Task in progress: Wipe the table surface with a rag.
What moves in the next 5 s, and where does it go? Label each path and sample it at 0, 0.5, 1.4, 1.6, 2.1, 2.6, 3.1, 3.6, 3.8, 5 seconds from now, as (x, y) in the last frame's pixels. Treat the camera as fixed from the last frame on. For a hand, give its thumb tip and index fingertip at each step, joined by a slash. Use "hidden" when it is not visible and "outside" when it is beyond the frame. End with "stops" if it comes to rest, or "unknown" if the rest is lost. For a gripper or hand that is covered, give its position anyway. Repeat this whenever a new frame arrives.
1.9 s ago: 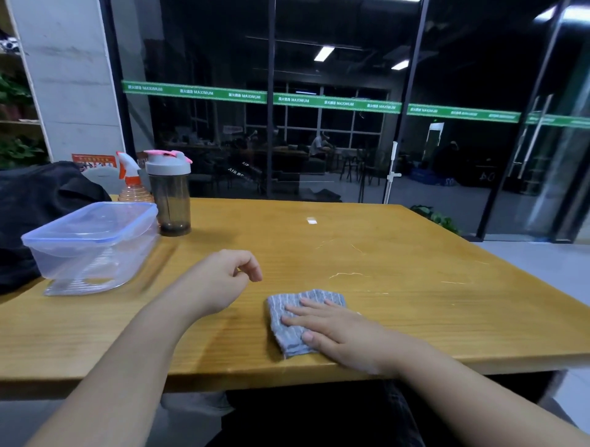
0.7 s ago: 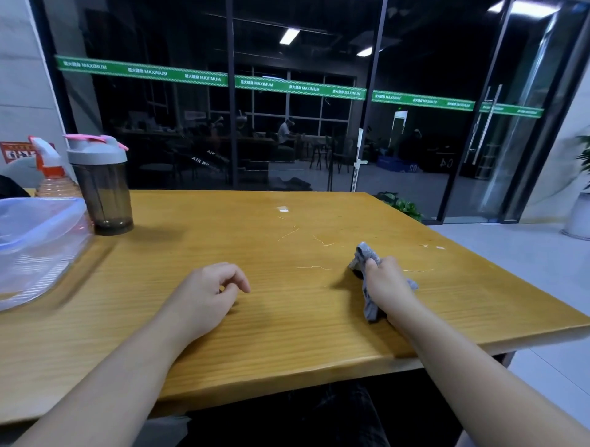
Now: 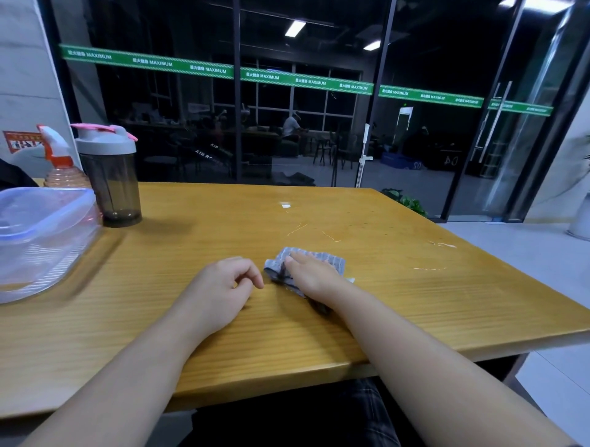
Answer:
gray striped rag: (304, 271) (296, 285) (305, 275) (332, 276) (424, 281) (450, 274) (398, 252) (402, 257) (437, 263) (463, 253)
left hand: (246, 279)/(262, 289) (240, 277)/(256, 286) (243, 278)/(258, 287) (248, 276)/(262, 288) (310, 257)/(318, 260) (330, 245)/(339, 245) (325, 251)/(333, 252) (328, 258)/(336, 259) (335, 257)/(342, 259) (344, 259)/(345, 269)
right hand: (296, 260)/(292, 267) (278, 291)/(270, 269) (283, 281)/(278, 260) (314, 279)/(309, 260) (405, 278)/(403, 260) (432, 260)/(437, 254) (384, 242)/(395, 240) (379, 251)/(395, 242) (416, 256)/(431, 248) (450, 239)/(466, 242)

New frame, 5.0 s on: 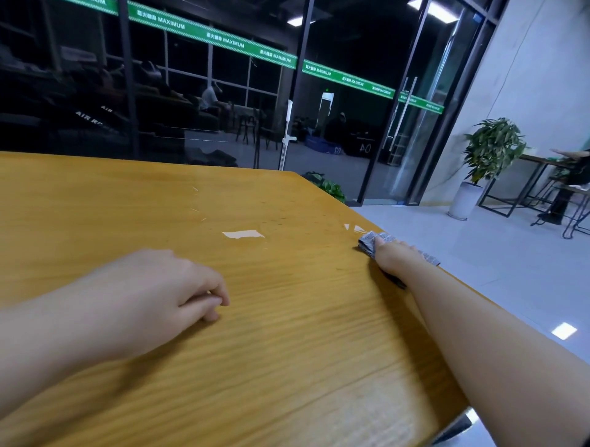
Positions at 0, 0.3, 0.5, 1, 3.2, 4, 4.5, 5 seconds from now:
gray striped rag: (391, 253) (377, 243) (367, 239) (339, 224) (334, 218) (289, 208) (290, 231) (286, 238)
left hand: (238, 297)/(240, 312) (238, 292)/(249, 292) (235, 291)/(238, 304) (227, 266)/(242, 277) (200, 286)/(212, 283) (193, 265)/(213, 263) (159, 253)/(187, 242) outside/(37, 285)
right hand: (379, 237)/(394, 238) (364, 228)/(380, 232) (355, 224)/(372, 228) (332, 214)/(347, 216) (330, 210)/(335, 207) (280, 199)/(283, 195) (286, 223)/(282, 214) (269, 227)/(273, 220)

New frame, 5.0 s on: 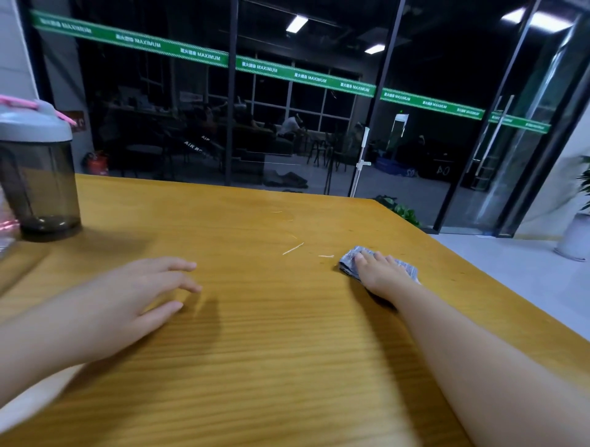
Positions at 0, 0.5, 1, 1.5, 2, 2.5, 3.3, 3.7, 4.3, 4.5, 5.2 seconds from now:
gray striped rag: (375, 267) (353, 257) (331, 254) (325, 262) (298, 290) (201, 339) (332, 268) (334, 255) (285, 236) (259, 239) (294, 251)
left hand: (189, 304)/(212, 288) (175, 291)/(201, 286) (172, 299)/(197, 287) (163, 288)/(179, 285) (144, 270)/(161, 268) (142, 268)/(158, 258) (154, 276)/(168, 270) (159, 276)/(173, 270) (134, 248)/(152, 247) (134, 249)/(151, 249) (157, 278)/(180, 271)
right hand: (361, 256)/(362, 249) (346, 247)/(345, 241) (317, 243)/(317, 238) (309, 257)/(308, 246) (282, 290)/(271, 270) (158, 360)/(171, 306) (307, 266)/(314, 252) (309, 247)/(324, 239) (260, 231)/(275, 222) (231, 236)/(250, 224) (271, 251)/(279, 236)

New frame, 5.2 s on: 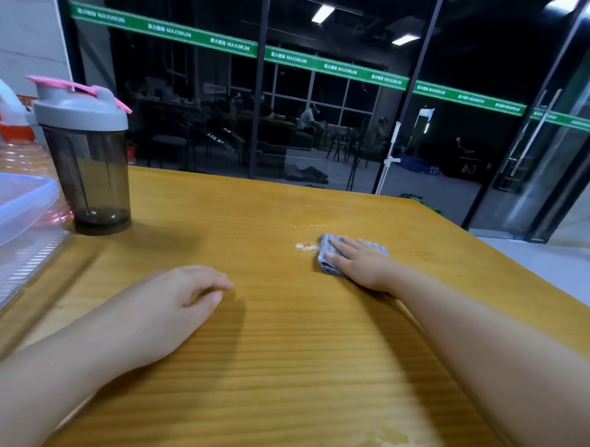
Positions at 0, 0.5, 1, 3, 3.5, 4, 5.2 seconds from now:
gray striped rag: (348, 254) (295, 249) (317, 276) (368, 226) (333, 220) (296, 213) (371, 242)
left hand: (223, 283)/(244, 276) (216, 261)/(228, 238) (237, 287)/(252, 275) (244, 261)/(255, 260) (379, 313)/(362, 317) (245, 263)/(261, 264) (242, 267)/(254, 265)
right hand: (326, 254)/(330, 237) (268, 246)/(279, 229) (296, 282)/(294, 255) (358, 216)/(358, 214) unknown

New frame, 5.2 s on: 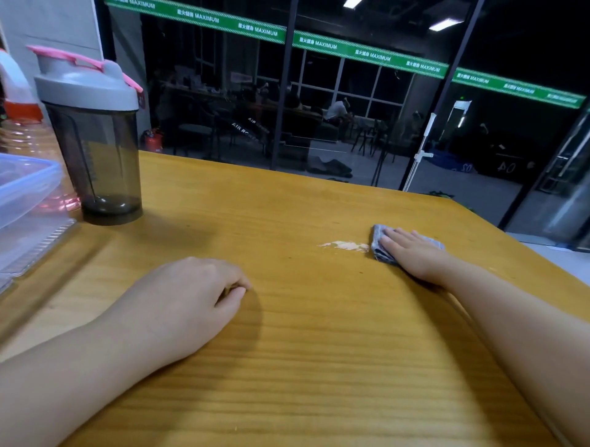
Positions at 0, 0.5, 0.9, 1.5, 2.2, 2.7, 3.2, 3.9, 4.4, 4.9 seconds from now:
gray striped rag: (403, 246) (363, 222) (323, 223) (311, 264) (410, 272) (363, 244) (329, 257) (465, 281) (392, 260) (346, 286)
left hand: (253, 273)/(268, 270) (250, 258)/(268, 255) (247, 259)/(266, 259) (239, 267)/(260, 267) (247, 277)/(264, 271) (244, 262)/(264, 261) (246, 271)/(265, 265) (274, 304)/(297, 292) (280, 286)/(300, 278) (274, 298)/(295, 277)
right hand: (391, 238)/(385, 226) (347, 210)/(350, 206) (302, 215)/(307, 206) (283, 258)/(285, 238) (383, 263)/(384, 245) (336, 237)/(347, 223) (299, 253)/(304, 233) (434, 270)/(439, 254) (361, 247)/(377, 235) (318, 284)/(316, 257)

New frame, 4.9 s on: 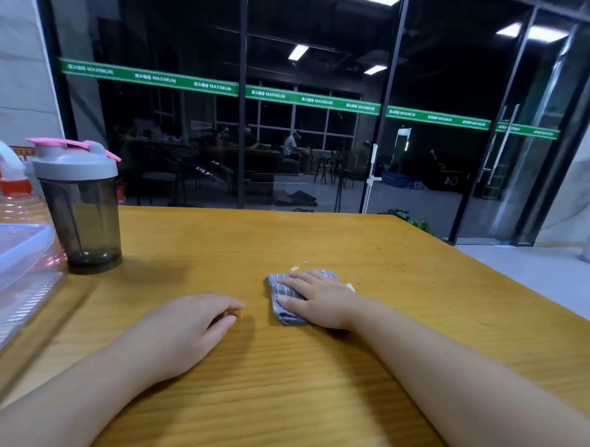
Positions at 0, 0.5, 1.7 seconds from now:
gray striped rag: (302, 294) (381, 301) (300, 263)
right hand: (279, 295)/(277, 275) (365, 302)/(357, 279) (297, 251)/(300, 249)

